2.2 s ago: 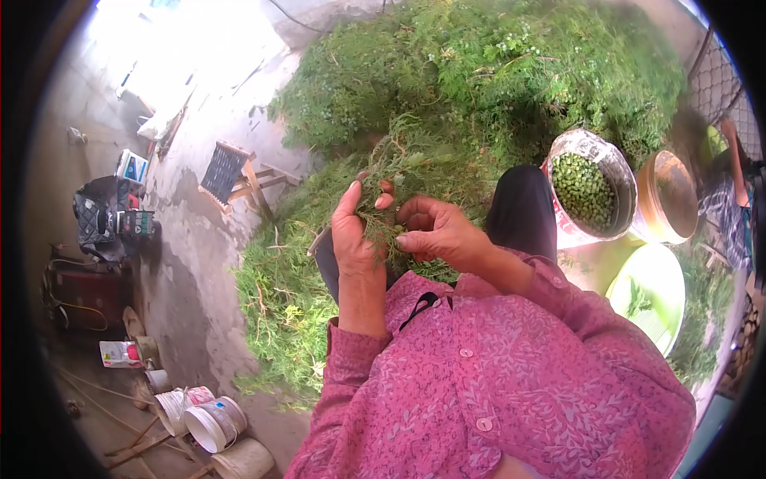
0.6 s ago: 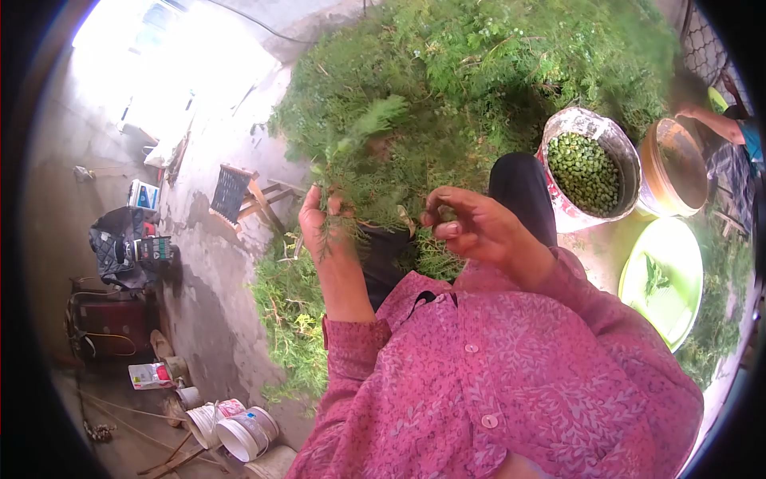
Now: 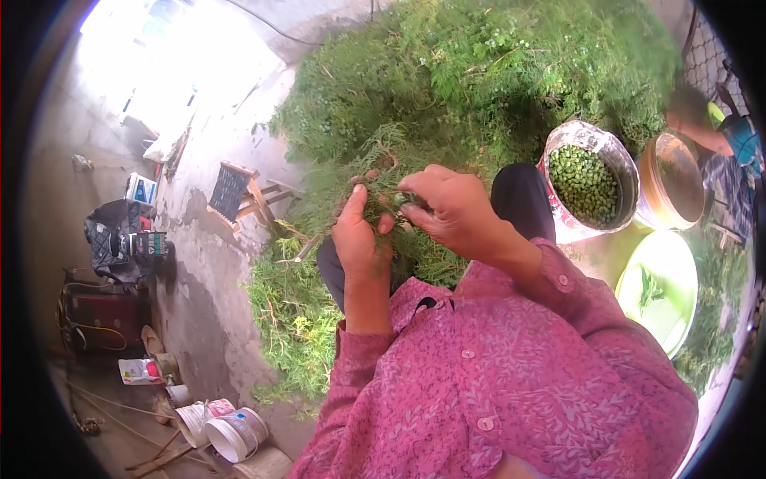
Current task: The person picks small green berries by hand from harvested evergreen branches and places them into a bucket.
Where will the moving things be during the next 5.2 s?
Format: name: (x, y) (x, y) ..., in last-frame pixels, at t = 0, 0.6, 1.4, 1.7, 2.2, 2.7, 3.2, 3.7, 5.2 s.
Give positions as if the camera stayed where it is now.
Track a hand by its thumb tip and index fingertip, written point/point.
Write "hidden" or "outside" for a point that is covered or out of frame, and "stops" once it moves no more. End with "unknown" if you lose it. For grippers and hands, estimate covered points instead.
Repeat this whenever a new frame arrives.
evergreen branch with green berries: (371, 194) (367, 191) (369, 185) (369, 188) (361, 194) (361, 190) (347, 192) (354, 186) (340, 196)
handful of small green berries: (407, 199) (413, 203) (421, 209) (426, 220) (445, 205) hidden hidden hidden hidden
left hand: (358, 187)/(369, 176) (348, 187)/(357, 178) (344, 190)/(353, 175) (347, 194)/(358, 180) (329, 194)/(336, 184) (348, 197)/(346, 183) (307, 200)/(314, 185) (308, 191)/(317, 178) (293, 206)/(301, 190)
right hand: (410, 206)/(408, 186) (414, 224)/(423, 216) (421, 227)/(420, 199) (415, 230)/(412, 213) (446, 221)/(438, 214) (401, 228)/(408, 212) (474, 173)/(474, 169) (560, 155)/(554, 158) (403, 237)/(407, 250)

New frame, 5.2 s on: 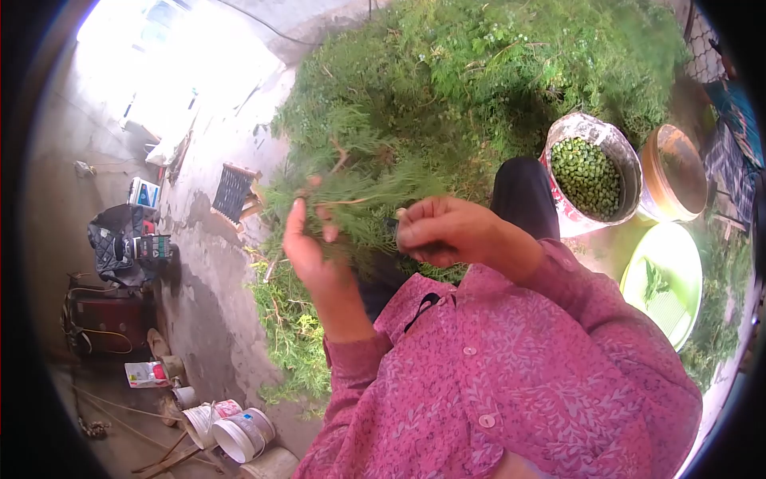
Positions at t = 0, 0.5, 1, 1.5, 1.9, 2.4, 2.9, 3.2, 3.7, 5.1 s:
evergreen branch with green berries: (341, 192) (224, 271) (247, 336) (244, 327) (296, 313) (293, 228) hidden hidden hidden hidden
evergreen sprig with green berries: hidden hidden hidden hidden hidden hidden hidden hidden (455, 201) (402, 138)
left hand: (294, 202)/(303, 187) (209, 278)/(209, 270) (239, 328)/(238, 322) (227, 347)/(228, 337) (288, 329)/(295, 335) (300, 238)/(320, 246) (442, 143)/(434, 134) (413, 125)/(413, 117) (408, 114)/(404, 107) (385, 112)/(385, 106)
right hand: (404, 230)/(409, 243) (613, 135)/(617, 121) (567, 174)/(573, 160) (552, 180)/(557, 165) (550, 168)/(553, 154) (416, 145)/(420, 137) (456, 213)/(461, 216) (457, 214)/(465, 215) (460, 201)/(462, 201) (407, 139)/(405, 143)

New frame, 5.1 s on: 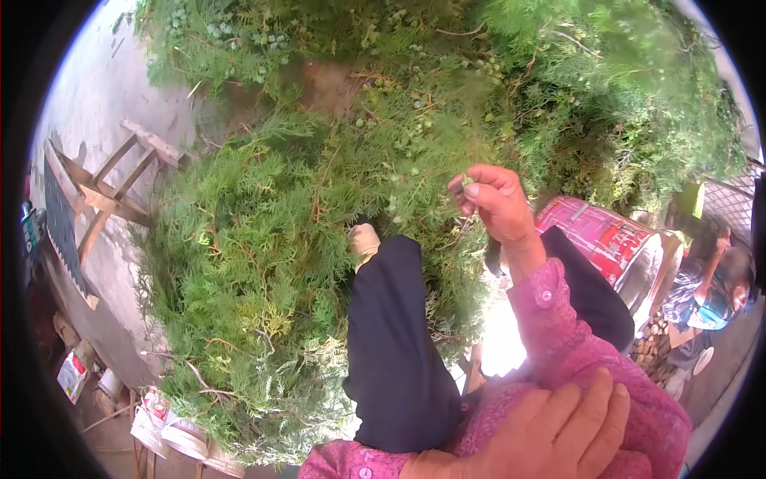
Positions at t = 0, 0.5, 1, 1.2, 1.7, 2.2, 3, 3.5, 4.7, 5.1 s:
evergreen sprig with green berries: (449, 168) (627, 295) (633, 361) (650, 366) (593, 289) (587, 266) (674, 235) (639, 226) (590, 250) (573, 247)
handful of small green berries: hidden (630, 338) (659, 389) (686, 356) (729, 283) hidden hidden (648, 282) hidden (652, 313)
left hand: (609, 426)/(623, 396) (606, 395)/(575, 358) (628, 321)/(618, 288) (659, 327)/(658, 301) (599, 279)/(591, 262) (593, 250)/(601, 225) (669, 280)/(660, 232) (633, 269)/(616, 219) (607, 260)/(573, 216) (595, 249)/(565, 207)
right hand: (468, 187)/(453, 186) (629, 353)/(611, 341) (658, 402)/(641, 399) (682, 372)/(661, 376) (733, 275)/(726, 292) (655, 352)/(644, 314) (622, 323)/(628, 298) (642, 291)/(649, 282) (662, 331)/(652, 317) (636, 346)/(634, 318)

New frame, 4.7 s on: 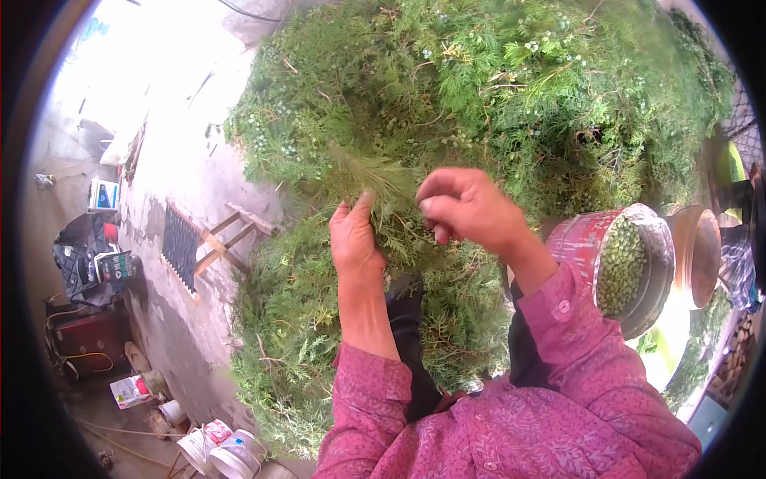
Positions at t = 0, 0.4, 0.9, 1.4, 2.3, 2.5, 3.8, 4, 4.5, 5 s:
evergreen sprig with green berries: (377, 192) (375, 194) (385, 193) (372, 206) (365, 199) (353, 202) (357, 196) (359, 198) (348, 208) (354, 216)
left hand: (368, 188)/(364, 183) (372, 189)/(369, 183) (384, 192)/(381, 181) (347, 196)/(348, 191) (357, 193)/(358, 180) (334, 193)/(341, 186) (343, 191)/(341, 180) (349, 191)/(346, 179) (312, 204)/(324, 198) (325, 206)/(338, 199)
right hand: (429, 209)/(424, 207) (405, 219)/(407, 210) (405, 212)/(417, 209) (433, 180)/(424, 183) (402, 216)/(406, 215) (408, 216)/(411, 210) (401, 214)/(403, 212) (398, 226)/(401, 221) (406, 217)/(405, 211) (402, 234)/(406, 224)

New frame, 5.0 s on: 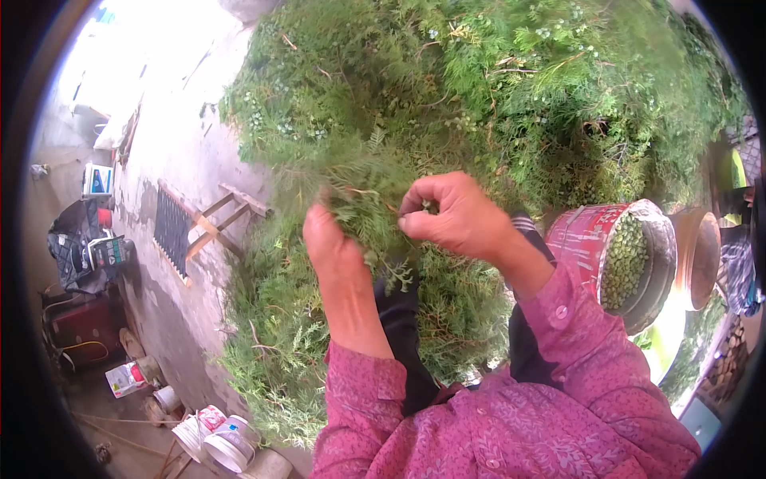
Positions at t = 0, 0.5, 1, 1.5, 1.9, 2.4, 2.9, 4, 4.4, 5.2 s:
evergreen sprig with green berries: (356, 198) (335, 189) (334, 193) (339, 195) (339, 190) (320, 210) (327, 205) hidden (318, 218) (322, 233)
left hand: (324, 185)/(338, 178) (296, 188)/(308, 176) (297, 194)/(309, 184) (296, 192)/(309, 184) (300, 187)/(311, 180) (298, 215)/(295, 195) (284, 202)/(297, 193) unknown
right hand: (410, 218)/(413, 207) (376, 240)/(387, 242) (383, 248)/(388, 257) (394, 213)/(406, 217) (385, 221)/(399, 221) (413, 208)/(414, 215) (384, 236)/(386, 222) (452, 243)/(454, 242) (440, 278)/(436, 275) (516, 296)/(513, 298)

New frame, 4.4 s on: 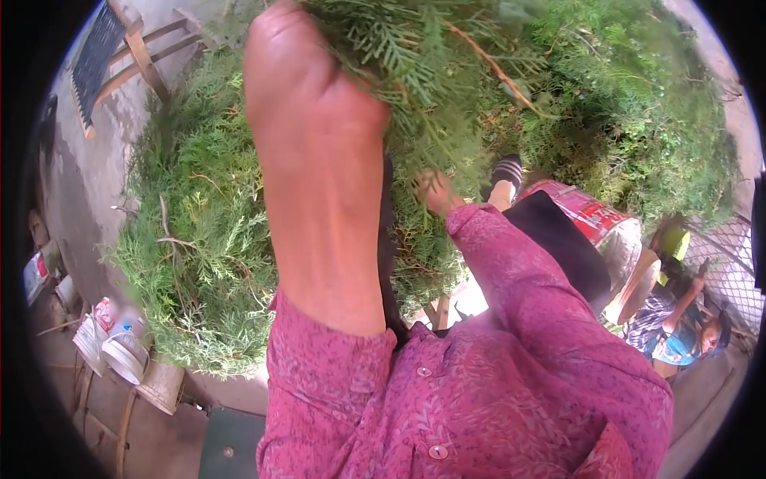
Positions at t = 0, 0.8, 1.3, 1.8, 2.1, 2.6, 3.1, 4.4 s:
evergreen sprig with green berries: (419, 42) (432, 69) (469, 85) (421, 63) (469, 72) (412, 87) (438, 81) (542, 37)
left hand: (284, 11)/outside (410, 38)/(428, 27) (483, 41)/(478, 35) outside (408, 14)/(415, 8) (353, 28)/outside (393, 41)/(390, 32) outside
right hand: (418, 189)/(414, 185) (479, 237)/(475, 238) (475, 240)/(471, 241) (465, 235)/(468, 235) (465, 228)/(464, 228) (456, 231)/(459, 231) (457, 218)/(459, 217) (651, 135)/(636, 93)

